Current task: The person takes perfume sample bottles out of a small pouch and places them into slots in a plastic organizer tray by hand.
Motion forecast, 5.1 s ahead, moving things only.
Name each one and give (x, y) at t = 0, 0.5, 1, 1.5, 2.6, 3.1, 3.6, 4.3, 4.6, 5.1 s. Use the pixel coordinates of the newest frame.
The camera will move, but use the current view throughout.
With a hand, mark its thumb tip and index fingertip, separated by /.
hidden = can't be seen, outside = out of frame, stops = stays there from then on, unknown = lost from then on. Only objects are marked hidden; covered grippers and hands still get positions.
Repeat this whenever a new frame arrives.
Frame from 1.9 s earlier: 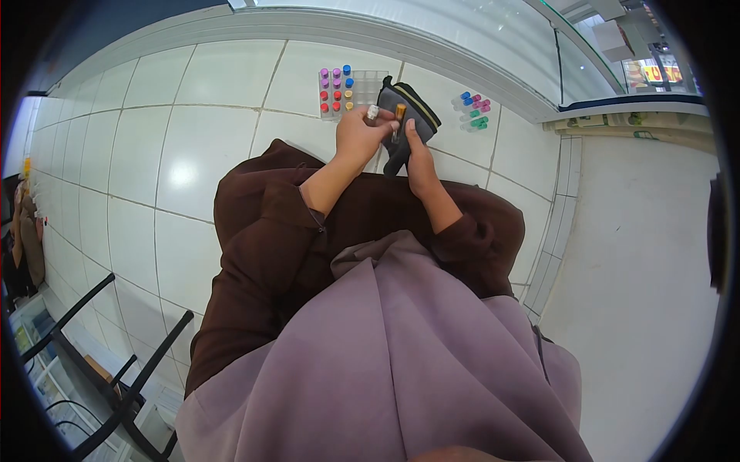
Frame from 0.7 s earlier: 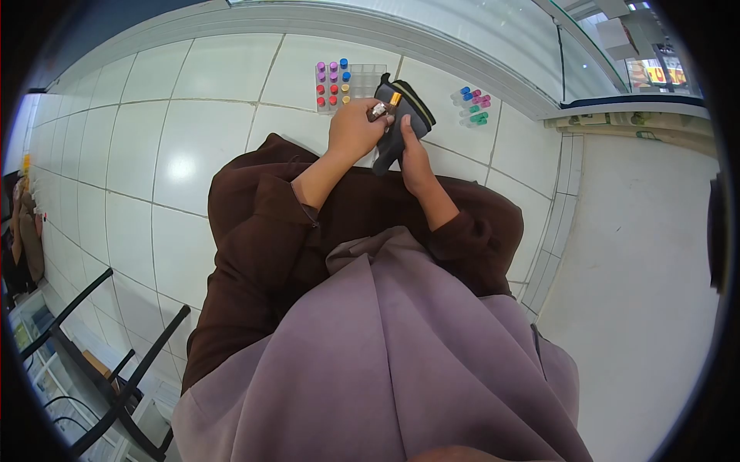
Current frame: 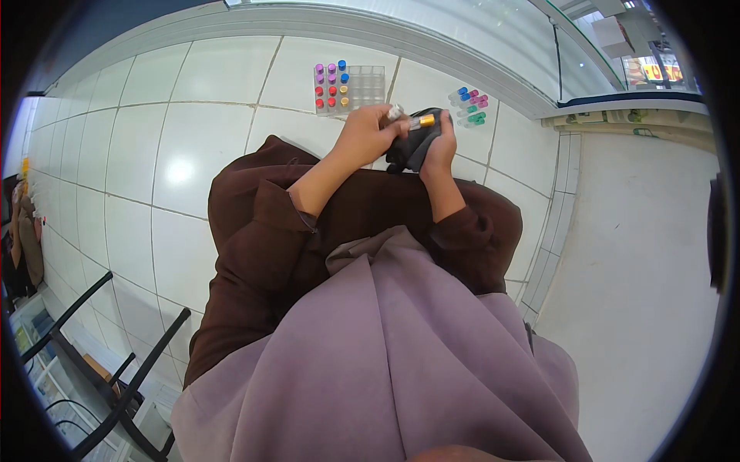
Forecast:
gray cleaning cloth: (416, 139) (392, 110) (389, 138) (391, 141) (425, 119) (434, 115) (445, 114) (427, 104) (424, 122) (414, 134)
gold-capped perfume bottle: (420, 122) (406, 100) (393, 96) (395, 95) hidden hidden hidden (356, 102) stops
silver-capped perfume bottle: (392, 114) (377, 114) (366, 95) (378, 104) (354, 90) (356, 100) (372, 101) (419, 115) (415, 138) (404, 135)
left hand: (408, 125)/(401, 128) (400, 111)/(390, 128) (392, 98)/(385, 94) (398, 105)/(399, 95) (363, 99)/(357, 87) (356, 106)/(358, 97) (363, 113)/(368, 95) (407, 128)/(406, 117) (405, 153)/(406, 141) (399, 152)/(398, 143)
right hand: (450, 112)/(425, 111) (406, 115)/(393, 110) (400, 114)/(390, 111) (400, 114)/(389, 109) (456, 109)/(440, 107) (468, 109)/(449, 103) (469, 108)/(447, 105) (454, 111)/(426, 102) (444, 124)/(416, 124) (426, 137)/(399, 137)

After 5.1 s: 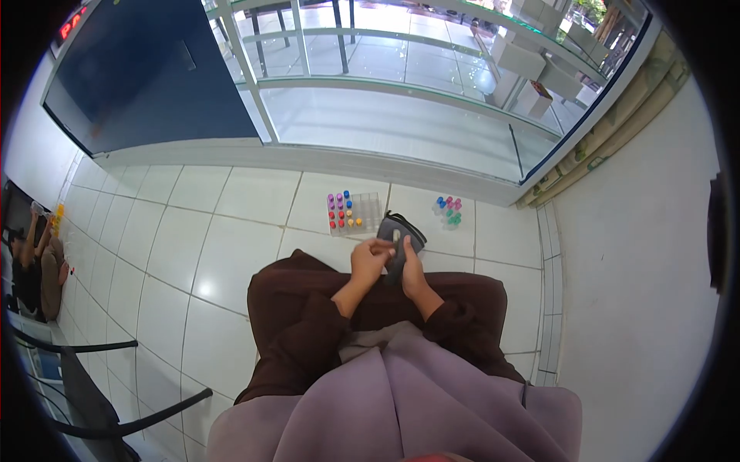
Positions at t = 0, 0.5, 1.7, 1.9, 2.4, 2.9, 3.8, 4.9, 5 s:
gray cleaning cloth: (400, 238) (401, 234) (402, 227) (399, 230) (403, 228) (406, 231) (399, 231) (414, 228) (414, 230)
silver-capped perfume bottle: (394, 240) (395, 237) (397, 239) (391, 228) (399, 238) (393, 226) (354, 209) stops
left hand: (392, 253)/(390, 247) (395, 246)/(393, 239) (395, 246)/(394, 241) (390, 233)/(389, 232) (389, 242)/(394, 233) (389, 227)/(389, 219) (359, 214)/(361, 205) (426, 213)/(424, 204) (432, 209)/(429, 200)
right hand: (408, 238)/(390, 242) (411, 232)/(393, 236) (409, 228)/(395, 234) (405, 229)/(390, 233) (417, 219)/(399, 225) (430, 218)/(405, 215) (416, 213)/(396, 222) stops

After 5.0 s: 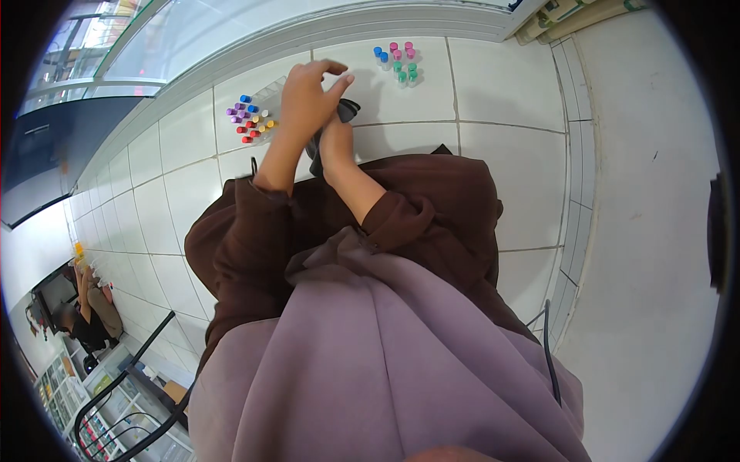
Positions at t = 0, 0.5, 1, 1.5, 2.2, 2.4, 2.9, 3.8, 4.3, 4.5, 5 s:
gray cleaning cloth: (339, 113) (333, 114) (334, 114) (312, 106) (285, 179) (293, 166) (288, 151) (306, 162) (316, 169) (307, 145) (313, 133)
blue-capped perfume bottle: (384, 60) (384, 60) (376, 61) (280, 117) (285, 138) (296, 126) (303, 113) hidden hidden (313, 119) (311, 116)
blue-capped perfume bottle: (378, 54) (377, 54) (367, 58) (274, 119) (287, 141) (297, 133) (304, 118) hidden hidden (312, 122) (309, 118)
left hand: (347, 79)/(342, 66) (385, 60)/(390, 45) (376, 62)/(378, 52) (268, 117)/(263, 106) (271, 145)/(268, 145) (279, 137)/(280, 136) (205, 174)/(179, 158) (135, 420)/(106, 420) (130, 406)/(95, 404) (118, 394)/(85, 391) (123, 402)/(88, 397)
right hand: (330, 98)/(314, 112) (324, 105)/(307, 128) (321, 105)/(307, 129) (329, 85)/(314, 96) (276, 150)/(274, 145) (285, 142)/(284, 134) (290, 131)/(289, 124) (300, 130)/(299, 125) (295, 131)/(294, 125) (299, 131)/(300, 123) (300, 130)/(300, 126)

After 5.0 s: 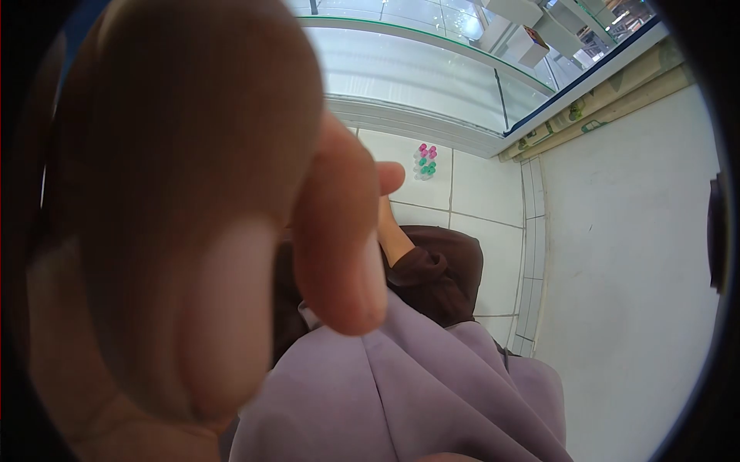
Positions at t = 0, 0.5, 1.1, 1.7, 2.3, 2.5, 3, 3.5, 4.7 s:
gray cleaning cloth: (364, 188) (372, 179) (350, 188) (347, 198) (367, 178) (362, 178) (367, 179) (366, 171) (361, 170)
blue-capped perfume bottle: (354, 178) (353, 174) (353, 180) (352, 180) (353, 168) (347, 171) (344, 178) (336, 179) (335, 182)
left hand: (290, 280)/(229, 238) (297, 285)/(245, 228) (244, 294)/(194, 190) (304, 102)/(274, 77) (352, 172)/(350, 174) (350, 171)/(348, 174) (346, 175)/(351, 174) (353, 179)/(348, 183) (354, 183)/(351, 182)
right hand: (355, 182)/(352, 180) (354, 182)/(353, 180) (353, 183)/(352, 180) (353, 182)/(353, 180) (355, 178)/(358, 171) (350, 180)/(355, 174) (357, 181)/(366, 173) (378, 169)/(364, 166) (367, 175)/(351, 176)

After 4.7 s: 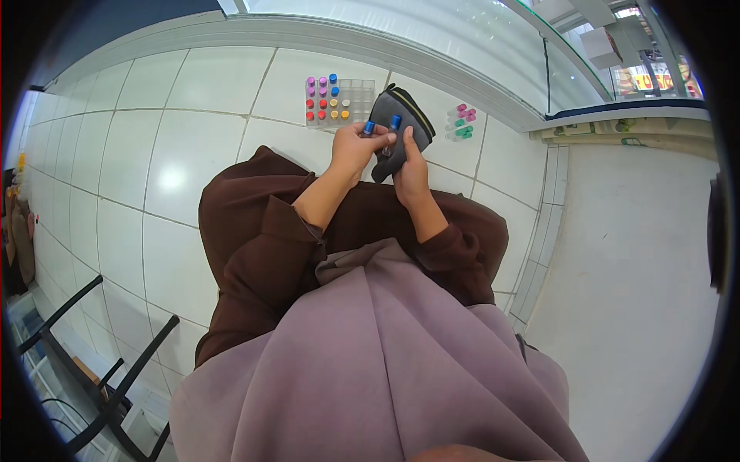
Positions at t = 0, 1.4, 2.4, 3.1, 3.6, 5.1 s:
gray cleaning cloth: (401, 124) (407, 122) (409, 119) (416, 121) (415, 132) (418, 130)
blue-capped perfume bottle: (392, 132) (392, 121) (398, 128) (400, 141) (397, 130) (344, 93)
blue-capped perfume bottle: (368, 132) (374, 133) (381, 141) (392, 142) (386, 135) (339, 90)
left hand: (391, 137)/(386, 134) (390, 134)/(385, 138) (393, 142)/(385, 134) (387, 142)/(390, 135) (401, 139)/(394, 124) (350, 92)/(347, 83)
right hand: (408, 131)/(387, 128) (415, 126)/(394, 127) (420, 126)/(401, 121) (419, 121)/(406, 118) (444, 123)/(415, 113) (447, 123)/(424, 113)

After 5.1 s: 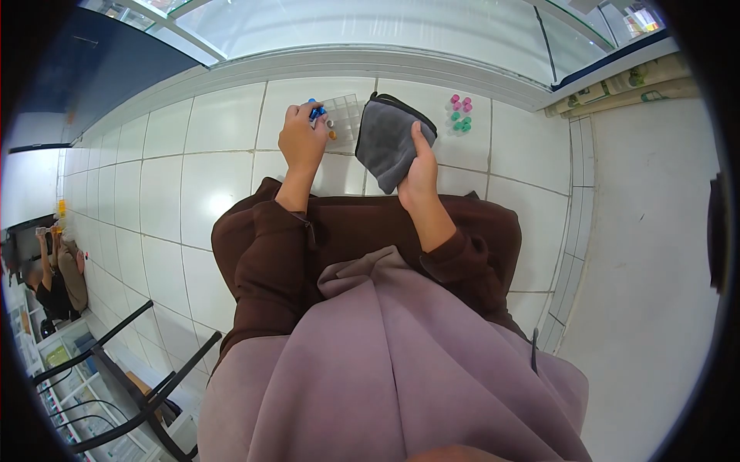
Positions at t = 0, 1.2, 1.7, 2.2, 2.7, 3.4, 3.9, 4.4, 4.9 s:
gray cleaning cloth: (391, 139) (376, 158) (377, 143) (370, 147) (378, 142) stops
blue-capped perfume bottle: (313, 115) (376, 182) (376, 157) (365, 147) (369, 148) (376, 166) (361, 141) (305, 96) (320, 103)
left hand: (324, 115)/(320, 106) (374, 193)/(372, 180) (377, 163)/(373, 156) (362, 152)/(359, 144) (364, 152)/(364, 144) (363, 167)/(371, 157) (355, 149)/(356, 134) (316, 99)/(308, 89) (326, 103)/(324, 95)
right hand: (419, 123)/(395, 118) (395, 144)/(368, 147) (392, 138)/(373, 141) (377, 146)/(361, 147) (385, 140)/(368, 144) (391, 133)/(379, 137) (420, 128)/(388, 120) (393, 124)/(380, 134) (395, 121)/(376, 130)

